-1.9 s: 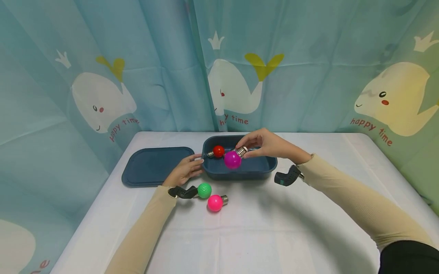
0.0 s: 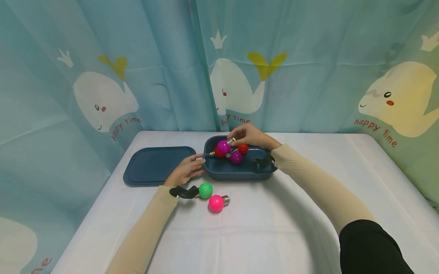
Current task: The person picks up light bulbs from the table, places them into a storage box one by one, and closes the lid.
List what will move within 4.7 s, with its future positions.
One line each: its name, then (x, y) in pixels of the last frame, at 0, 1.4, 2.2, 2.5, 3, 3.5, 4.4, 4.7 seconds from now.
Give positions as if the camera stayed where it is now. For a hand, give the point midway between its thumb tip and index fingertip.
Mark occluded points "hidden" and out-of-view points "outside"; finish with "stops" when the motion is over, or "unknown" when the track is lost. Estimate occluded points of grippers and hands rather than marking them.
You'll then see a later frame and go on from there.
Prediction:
purple light bulb: (224, 146) (217, 162) (216, 165) stops
right hand: (229, 143) (218, 156) (217, 160) (218, 160) (219, 161) (218, 162) (219, 166) (219, 165)

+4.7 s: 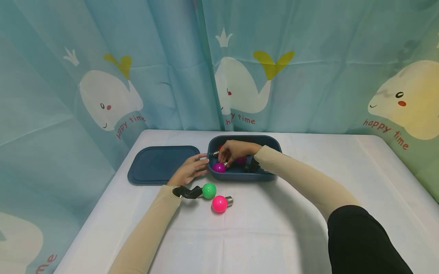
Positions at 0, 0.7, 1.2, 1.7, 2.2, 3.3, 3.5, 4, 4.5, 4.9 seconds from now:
left hand: (207, 158) (207, 158) (207, 158) (207, 158) (207, 154) (210, 148) stops
right hand: (223, 165) (224, 157) (227, 152) (233, 153) (239, 159) (234, 193) (231, 194) (229, 197) stops

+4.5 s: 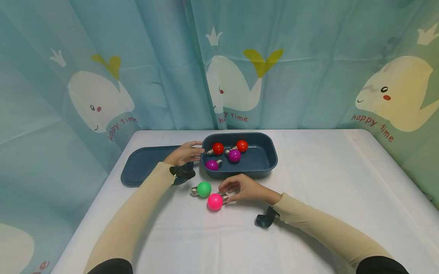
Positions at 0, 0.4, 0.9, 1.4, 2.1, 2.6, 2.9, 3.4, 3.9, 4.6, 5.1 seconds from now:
pink light bulb: (217, 202) (216, 201) (217, 201) (216, 201) (217, 201) (219, 200) (221, 199) (226, 198) (232, 195) (238, 191) (243, 182)
right hand: (222, 197) (222, 198) (222, 200) (221, 200) (222, 199) (225, 197) (227, 196) (232, 194) (237, 192) (244, 188) (251, 181)

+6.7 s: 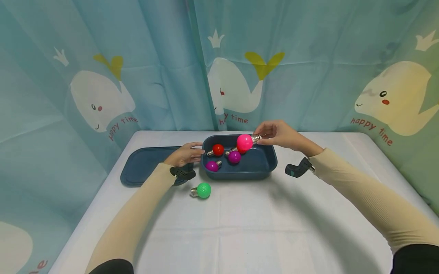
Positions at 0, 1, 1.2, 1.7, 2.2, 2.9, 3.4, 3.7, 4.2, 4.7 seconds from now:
pink light bulb: (247, 142) (236, 142) (236, 143) (238, 143) (243, 144) (242, 147) (240, 148) (239, 150) (239, 153) (240, 156)
right hand: (256, 140) (243, 140) (242, 140) (245, 141) (249, 143) (249, 145) (247, 146) (245, 148) (245, 150) (246, 153)

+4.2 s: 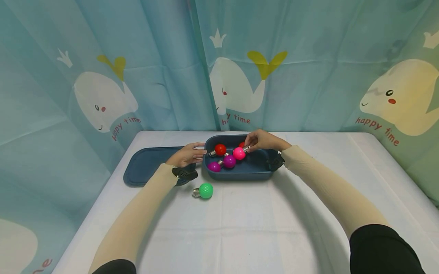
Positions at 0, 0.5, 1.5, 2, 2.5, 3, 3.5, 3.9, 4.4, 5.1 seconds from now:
pink light bulb: (241, 153) (243, 157) (241, 161) (240, 162) (242, 163) (246, 166) stops
right hand: (247, 150) (248, 153) (247, 158) (247, 159) (247, 159) (247, 156) (249, 152) (247, 150) (239, 154) (224, 176)

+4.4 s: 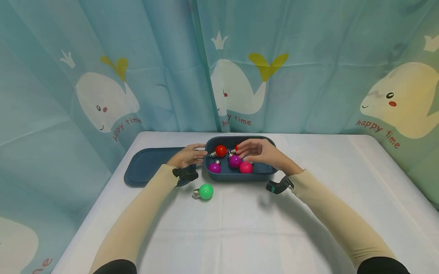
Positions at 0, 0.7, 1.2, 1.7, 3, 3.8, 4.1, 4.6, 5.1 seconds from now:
green light bulb: (204, 192) (204, 192) (204, 192) (204, 192) (204, 193) (206, 196) (206, 200) (206, 200) (208, 203)
right hand: (240, 155) (225, 177) (217, 186) (213, 187) (205, 193) (206, 197) (207, 200) (207, 202) (208, 205)

